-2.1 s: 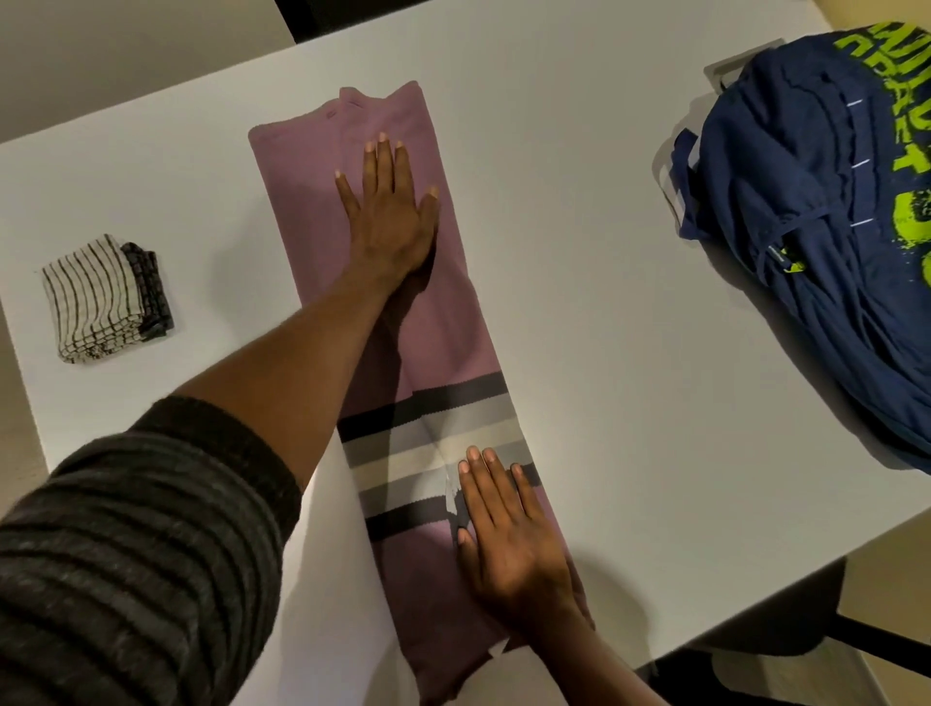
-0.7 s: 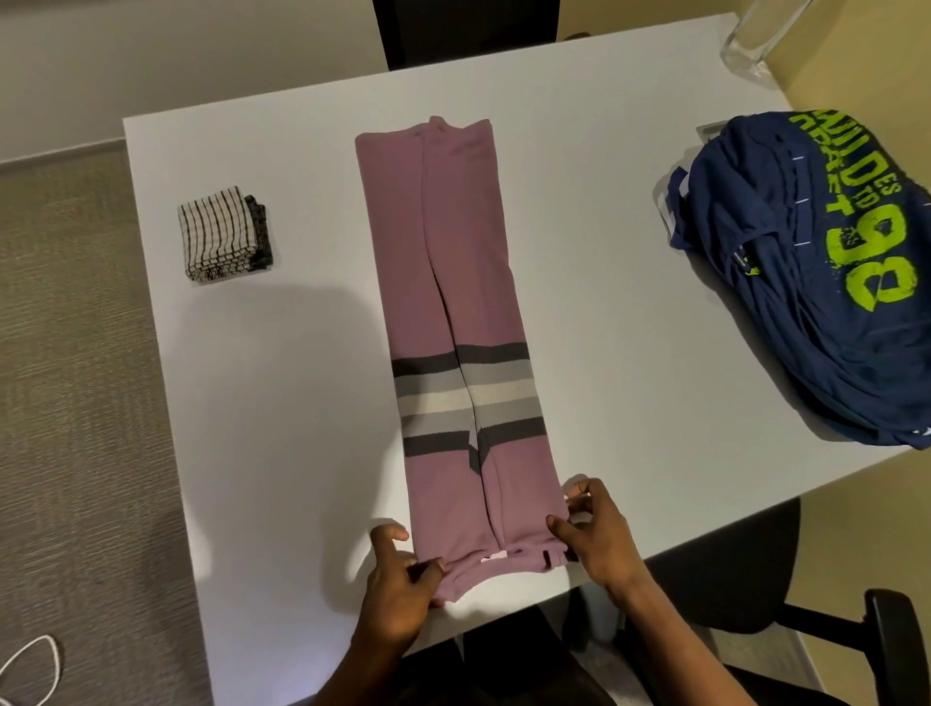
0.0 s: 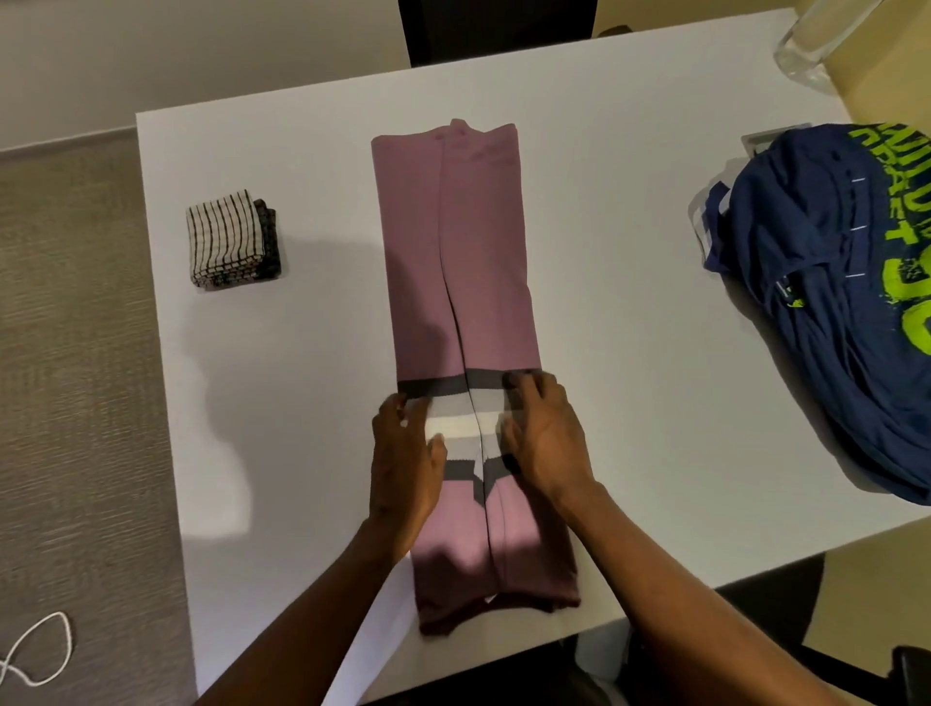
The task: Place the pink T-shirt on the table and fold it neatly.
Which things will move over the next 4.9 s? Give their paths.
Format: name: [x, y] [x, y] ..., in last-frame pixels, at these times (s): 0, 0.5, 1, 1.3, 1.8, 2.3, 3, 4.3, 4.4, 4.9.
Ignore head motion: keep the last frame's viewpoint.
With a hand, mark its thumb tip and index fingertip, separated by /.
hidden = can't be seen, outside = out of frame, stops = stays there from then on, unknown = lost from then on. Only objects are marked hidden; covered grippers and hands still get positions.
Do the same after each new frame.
pink T-shirt with grey stripes: [467, 378] [466, 373] [466, 367] [466, 363] [465, 350] [466, 353] [468, 365] [492, 56] [495, 119] [471, 367]
left hand: [442, 435]/[427, 398] [422, 359]/[413, 357] [406, 300]/[375, 289] [394, 213]/[369, 205] [401, 149]/[390, 151] [411, 241]/[397, 249] [402, 284]/[399, 256] outside [358, 178]/[358, 148] [430, 514]/[417, 493]
right hand: [505, 412]/[516, 375] [510, 350]/[523, 344] [515, 286]/[538, 273] [504, 199]/[532, 185] [501, 154]/[515, 157] [495, 240]/[509, 242] [513, 289]/[516, 254] [682, 33]/[664, 17] [642, 192]/[630, 175] [518, 520]/[524, 507]

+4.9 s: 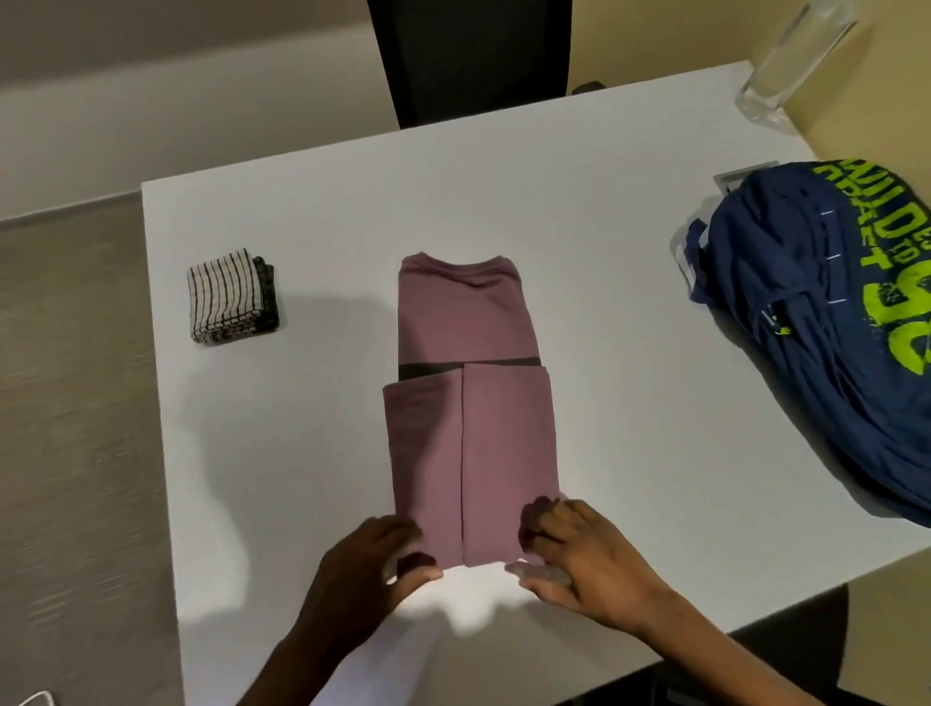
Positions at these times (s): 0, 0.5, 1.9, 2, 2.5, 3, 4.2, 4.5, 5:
pink T-shirt with grey stripes: [468, 410] [475, 415] [465, 432] [469, 424] [466, 417] [463, 375] [449, 389] [462, 469] [472, 522]
left hand: [433, 566]/[419, 544] [462, 388]/[435, 365] [463, 462]/[454, 453] [460, 438]/[448, 427] [427, 412]/[426, 396] [483, 456]/[476, 414] [409, 405]/[419, 381] [422, 559]/[431, 545] [449, 616]/[441, 595]
right hand: [525, 568]/[530, 554] [502, 400]/[504, 365] [513, 463]/[508, 455] [513, 444]/[508, 432] [511, 419]/[520, 390] [475, 460]/[484, 415] [542, 388]/[538, 359] [549, 540]/[543, 519] [530, 602]/[533, 570]

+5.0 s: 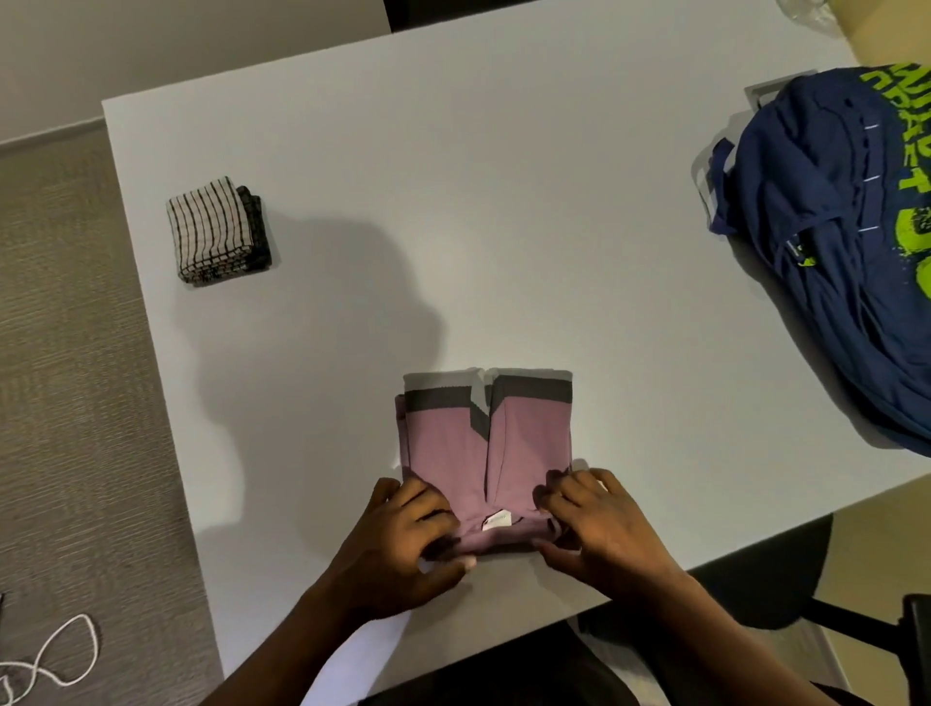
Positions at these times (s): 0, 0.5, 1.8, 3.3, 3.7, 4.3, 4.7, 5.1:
pink T-shirt with grey stripes: [487, 459] [491, 455] [485, 428] [256, 287] [256, 287] [256, 287] [320, 307] [308, 313]
folded striped towel: [217, 230] [217, 230] [217, 230] [223, 231] [262, 203] [356, 323] [366, 322] [337, 324]
left hand: [462, 546]/[452, 527] [478, 409]/[454, 373] [490, 441]/[472, 401] [208, 229]/[204, 237] [220, 196]/[212, 183] [316, 313]/[287, 291] [366, 334]/[323, 286] [337, 336]/[285, 290]
right hand: [539, 532]/[542, 502] [494, 411]/[507, 368] [485, 428]/[501, 386] [209, 202]/[237, 213] [235, 174]/[252, 163] [354, 291]/[361, 247] [344, 340]/[353, 284] [323, 327]/[321, 283]

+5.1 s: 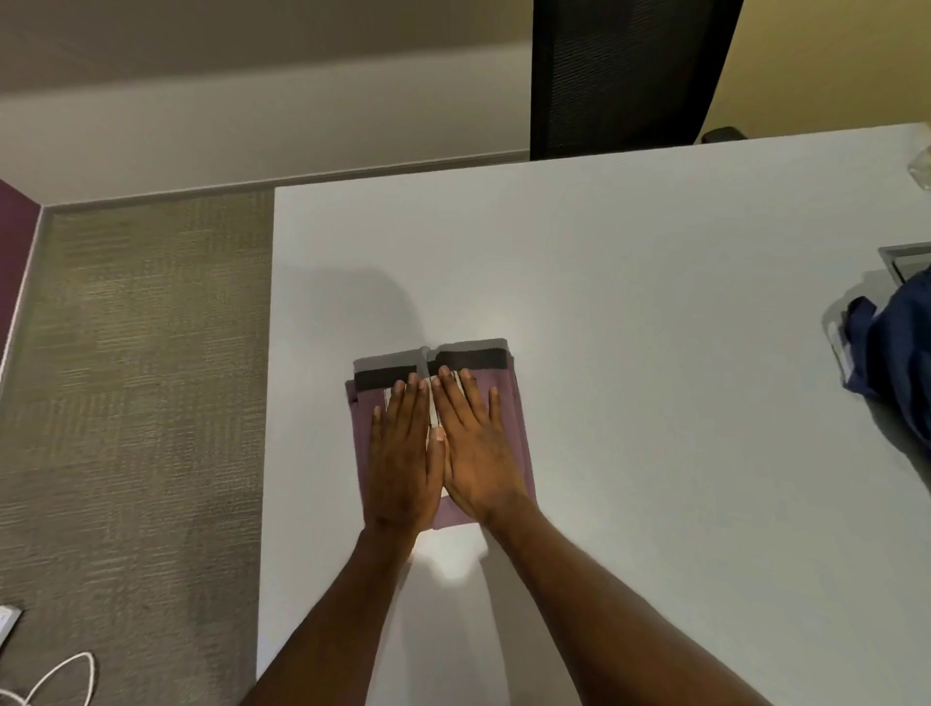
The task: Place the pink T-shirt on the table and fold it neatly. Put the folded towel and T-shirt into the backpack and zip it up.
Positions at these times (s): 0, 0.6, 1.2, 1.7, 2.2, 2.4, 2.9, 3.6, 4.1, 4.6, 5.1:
pink T-shirt with grey stripes: [439, 422] [433, 464] stops
folded striped towel: [433, 415] [413, 413] stops
blue backpack with green lettering: [895, 357] [895, 357] [895, 357] outside outside outside [741, 427] [745, 441] [724, 435] stops
left hand: [445, 438]/[411, 388] [547, 476]/[521, 435] outside/[929, 454] outside outside/[898, 469] [880, 487]/[826, 459] [657, 451]/[625, 430] [887, 493]/[817, 486] [827, 468]/[807, 494] [841, 465]/[825, 491] [871, 461]/[845, 464]
right hand: [434, 426]/[439, 381] [587, 482]/[592, 429] outside outside outside outside [853, 496]/[889, 458] [902, 482]/[882, 468] [852, 380]/[836, 360] [846, 376]/[849, 382] [883, 405]/[875, 382]

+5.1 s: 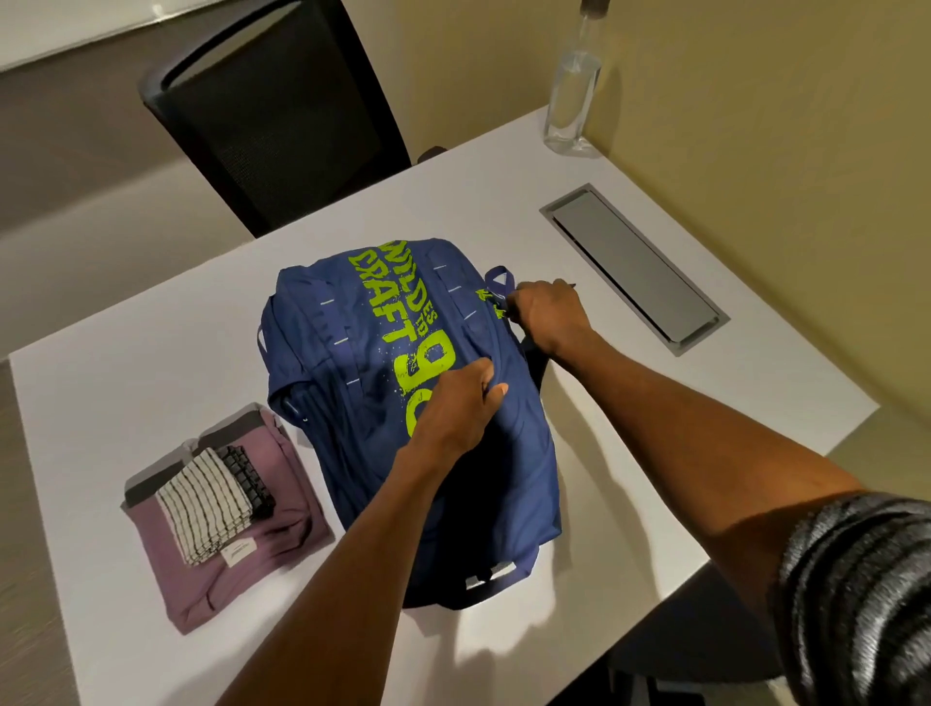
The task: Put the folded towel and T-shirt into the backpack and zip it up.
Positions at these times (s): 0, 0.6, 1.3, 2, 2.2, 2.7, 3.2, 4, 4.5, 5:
blue backpack with green lettering: [415, 408] [412, 414] [405, 420] [397, 423] [399, 419] [408, 420] [407, 426] [410, 427] [414, 428] [402, 436]
left hand: [499, 383]/[475, 395] [497, 404]/[474, 414] [504, 402]/[482, 412] [485, 476]/[462, 471] [496, 447]/[483, 461] [439, 411]/[446, 424] [347, 502]/[354, 490] [312, 443]/[311, 435] [286, 375]/[282, 363] [360, 395]/[377, 378]
right hand: [536, 331]/[525, 317] [536, 384]/[540, 389] [491, 498]/[484, 503] [491, 536]/[486, 541] [481, 524]/[473, 530] [361, 501]/[369, 517] [350, 496]/[357, 476] [385, 474]/[394, 486] [376, 464]/[397, 469] [348, 408]/[350, 378]

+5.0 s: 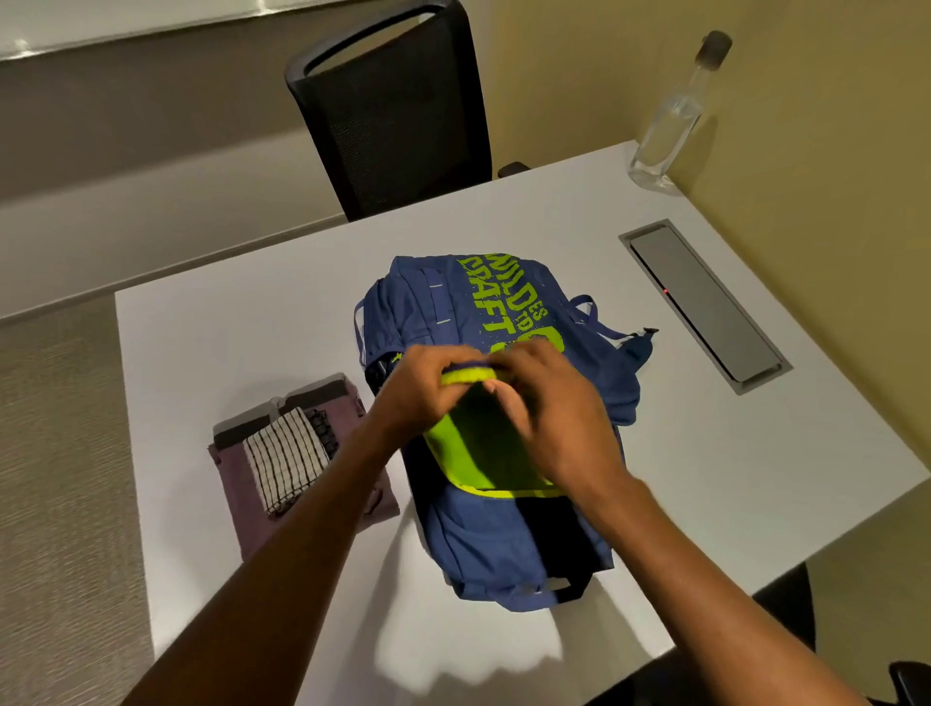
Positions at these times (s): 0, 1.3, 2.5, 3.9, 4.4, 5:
pink T-shirt with grey stripes: [313, 483] [313, 483] [304, 507] [432, 428] [504, 451] [500, 441]
folded striped towel: [289, 459] hidden [292, 457] [419, 362] [503, 406] [495, 395]
left hand: [475, 378]/[490, 366] [449, 276]/[457, 257] [274, 462]/[225, 446] [397, 378]/[385, 337] [484, 414]/[461, 391] [464, 393]/[432, 381]
right hand: [484, 385]/[487, 359] [516, 266]/[528, 269] [283, 453]/[326, 404] [456, 359]/[481, 321] [520, 401]/[537, 377] [520, 391]/[554, 355]

